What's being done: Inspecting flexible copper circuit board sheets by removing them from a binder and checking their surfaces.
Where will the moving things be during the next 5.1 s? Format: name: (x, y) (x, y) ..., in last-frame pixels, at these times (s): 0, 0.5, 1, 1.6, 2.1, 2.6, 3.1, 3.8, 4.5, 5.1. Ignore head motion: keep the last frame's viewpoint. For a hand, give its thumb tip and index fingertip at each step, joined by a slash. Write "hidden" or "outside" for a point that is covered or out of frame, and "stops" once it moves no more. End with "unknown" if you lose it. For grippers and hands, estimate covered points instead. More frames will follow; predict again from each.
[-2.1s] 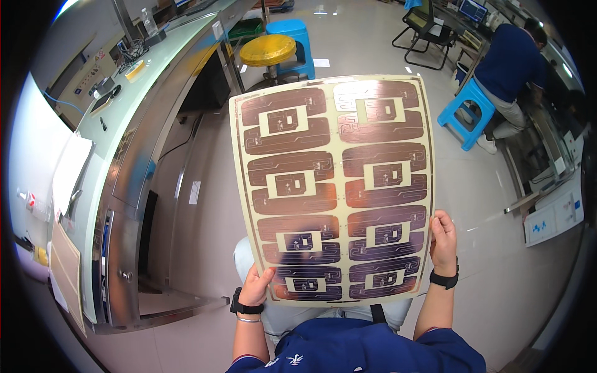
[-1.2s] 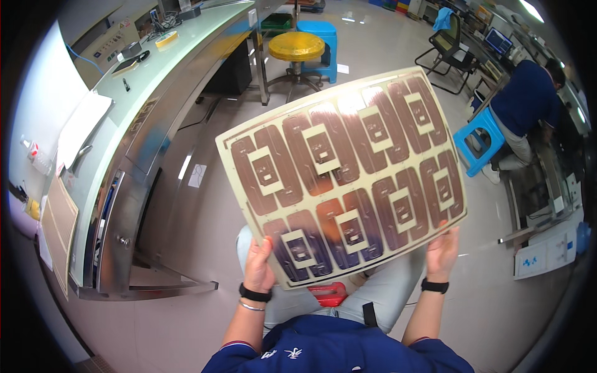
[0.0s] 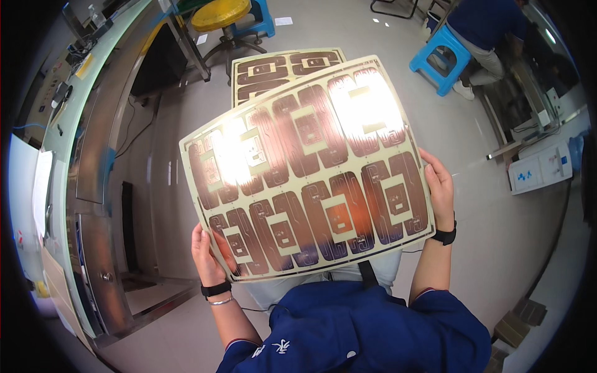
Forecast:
copper circuit board sheet: (312, 177) (311, 177) (312, 178) (321, 173) (312, 167) (302, 180) (297, 180) (309, 166) (304, 177) (312, 162)
left hand: (206, 232)/(208, 224) (209, 233)/(210, 216) (217, 225)/(224, 207) (225, 235)/(228, 215) (198, 230)/(192, 213) (197, 210)/(184, 191) (217, 232)/(222, 210) (259, 233)/(264, 217) (238, 237)/(244, 228) (239, 247)/(242, 233)
right hand: (427, 166)/(417, 150) (433, 161)/(426, 152) (428, 165)/(420, 165) (439, 163)/(432, 166) (452, 158)/(447, 152) (445, 152)/(433, 142) (412, 163)/(399, 159) (428, 172)/(415, 164) (396, 169)/(381, 161) (409, 168)/(394, 168)

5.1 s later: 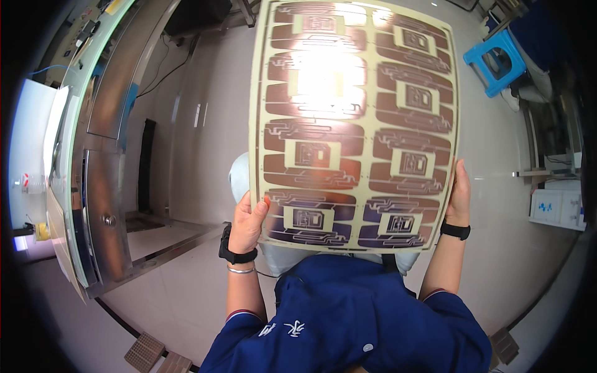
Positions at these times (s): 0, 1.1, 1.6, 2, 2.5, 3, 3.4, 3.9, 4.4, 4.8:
copper circuit board sheet: (364, 126) (353, 134) (361, 148) (369, 144) (371, 140) (363, 138) (361, 140) (359, 135) (356, 142) (357, 143)
left hand: (263, 203)/(270, 188) (254, 186)/(259, 168) (258, 188)/(261, 173) (254, 187)/(256, 174) (253, 189)/(253, 176) (256, 190)/(255, 178) (261, 189)/(260, 177) (250, 185)/(263, 170) (228, 182)/(265, 169) (243, 182)/(264, 174)
right hand: (458, 160)/(442, 155) (493, 169)/(487, 150) (482, 154)/(469, 141) (480, 151)/(467, 139) (481, 153)/(470, 141) (480, 157)/(472, 144) (479, 160)/(472, 147) (479, 159)/(472, 147) (477, 158)/(473, 144) (476, 157)/(472, 142)

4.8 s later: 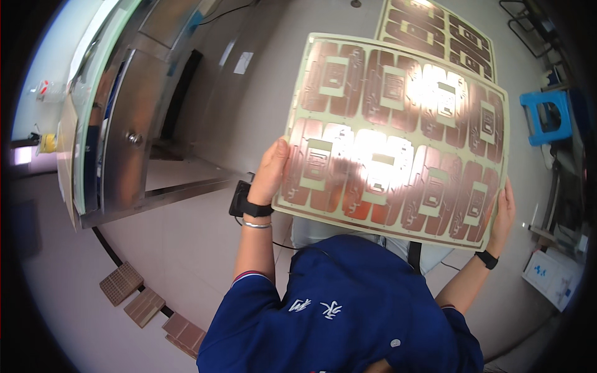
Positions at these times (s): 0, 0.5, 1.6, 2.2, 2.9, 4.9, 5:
copper circuit board sheet: (403, 136) (424, 140) (451, 139) (440, 157) (433, 152) (312, 202) (309, 206)
left hand: (282, 139)/(303, 138) (287, 146)/(297, 142) (256, 130)/(264, 128) (310, 133)/(297, 107) (301, 129)/(319, 111) (291, 215)/(299, 206) (292, 215)/(300, 208)
right hand: (503, 190)/(503, 175) (504, 191)/(505, 175) (510, 197)/(510, 182) (539, 177)/(541, 161) (520, 195)/(518, 174) (371, 172)/(367, 135) (359, 179)/(356, 141)

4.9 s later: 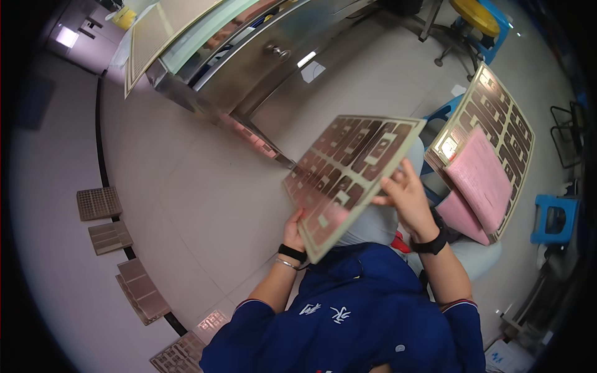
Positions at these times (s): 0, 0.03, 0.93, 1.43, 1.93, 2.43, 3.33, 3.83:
copper circuit board sheet: (347, 173) (341, 177) (308, 143) (336, 146) stops
copper circuit board sheet: (493, 129) (493, 129) (493, 129) (493, 129) (493, 129) (493, 129) (499, 144) (500, 176)
pink paper in plastic sleeve: (480, 179) (480, 179) (480, 179) (488, 175) (508, 182) (495, 237) stops
left hand: (299, 207)/(310, 203) (299, 209)/(308, 206) (271, 174)/(276, 169) (295, 161)/(295, 155) (368, 126)/(372, 119) (420, 129)/(423, 121) (431, 133)/(435, 124) (393, 131)/(404, 128)
right hand: (392, 179)/(396, 151) (381, 182)/(386, 154) (509, 215)/(516, 206) (498, 217)/(501, 208) (496, 233)/(503, 219) (499, 240)/(500, 227) (510, 232)/(515, 225) (518, 242)/(520, 228)

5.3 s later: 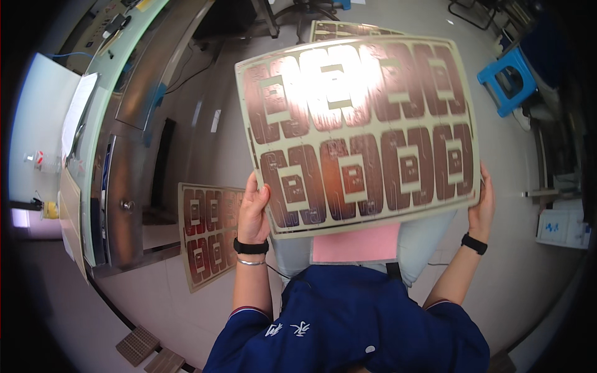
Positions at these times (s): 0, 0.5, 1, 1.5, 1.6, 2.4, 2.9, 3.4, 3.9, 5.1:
copper circuit board sheet: (364, 132) (375, 147) (385, 144) (378, 133) (366, 121) (383, 178) (395, 173) (422, 167) (413, 163) (426, 144)
left hand: (266, 189)/(265, 166) (263, 194)/(262, 169) (253, 191)/(252, 170) (217, 202)/(226, 191) (220, 187)/(223, 177) (260, 177)/(270, 158) (259, 180)/(266, 163) (258, 177)/(261, 161) (259, 175)/(260, 159) (280, 175)/(303, 149)
right hand: (491, 176)/(480, 163) (482, 180)/(477, 170) (484, 183)/(477, 168) (504, 176)/(506, 158) (517, 166)/(518, 150) (495, 158)/(473, 142) (485, 174)/(483, 162) (500, 169)/(490, 150) (501, 174)/(491, 153) (483, 175)/(469, 163)

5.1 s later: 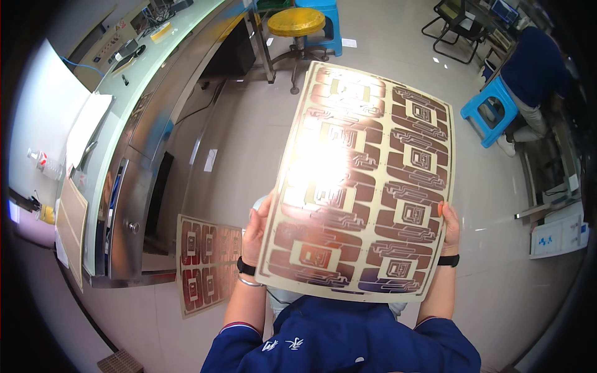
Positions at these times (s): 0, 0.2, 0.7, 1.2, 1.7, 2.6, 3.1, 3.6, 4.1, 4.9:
copper circuit board sheet: (375, 185) (369, 162) (362, 165) (362, 177) (368, 175) (358, 173) (353, 177) (367, 212) (372, 206) (384, 208)
left hand: (262, 211)/(282, 192) (260, 222)/(285, 205) (269, 225)/(269, 209) (237, 217)/(251, 205) (239, 217)/(251, 204) (248, 219)/(251, 206) (239, 206)/(244, 195) (260, 205)/(258, 191) (260, 215)/(263, 193) (265, 220)/(264, 205)
right hand: (446, 204)/(433, 196) (431, 203)/(424, 192) (484, 207)/(475, 189) (471, 202)/(459, 190) (467, 198)/(454, 187) (458, 196)/(451, 200) (471, 193)/(467, 191) (487, 180)/(480, 164) (454, 199)/(441, 185) (471, 193)/(464, 176)

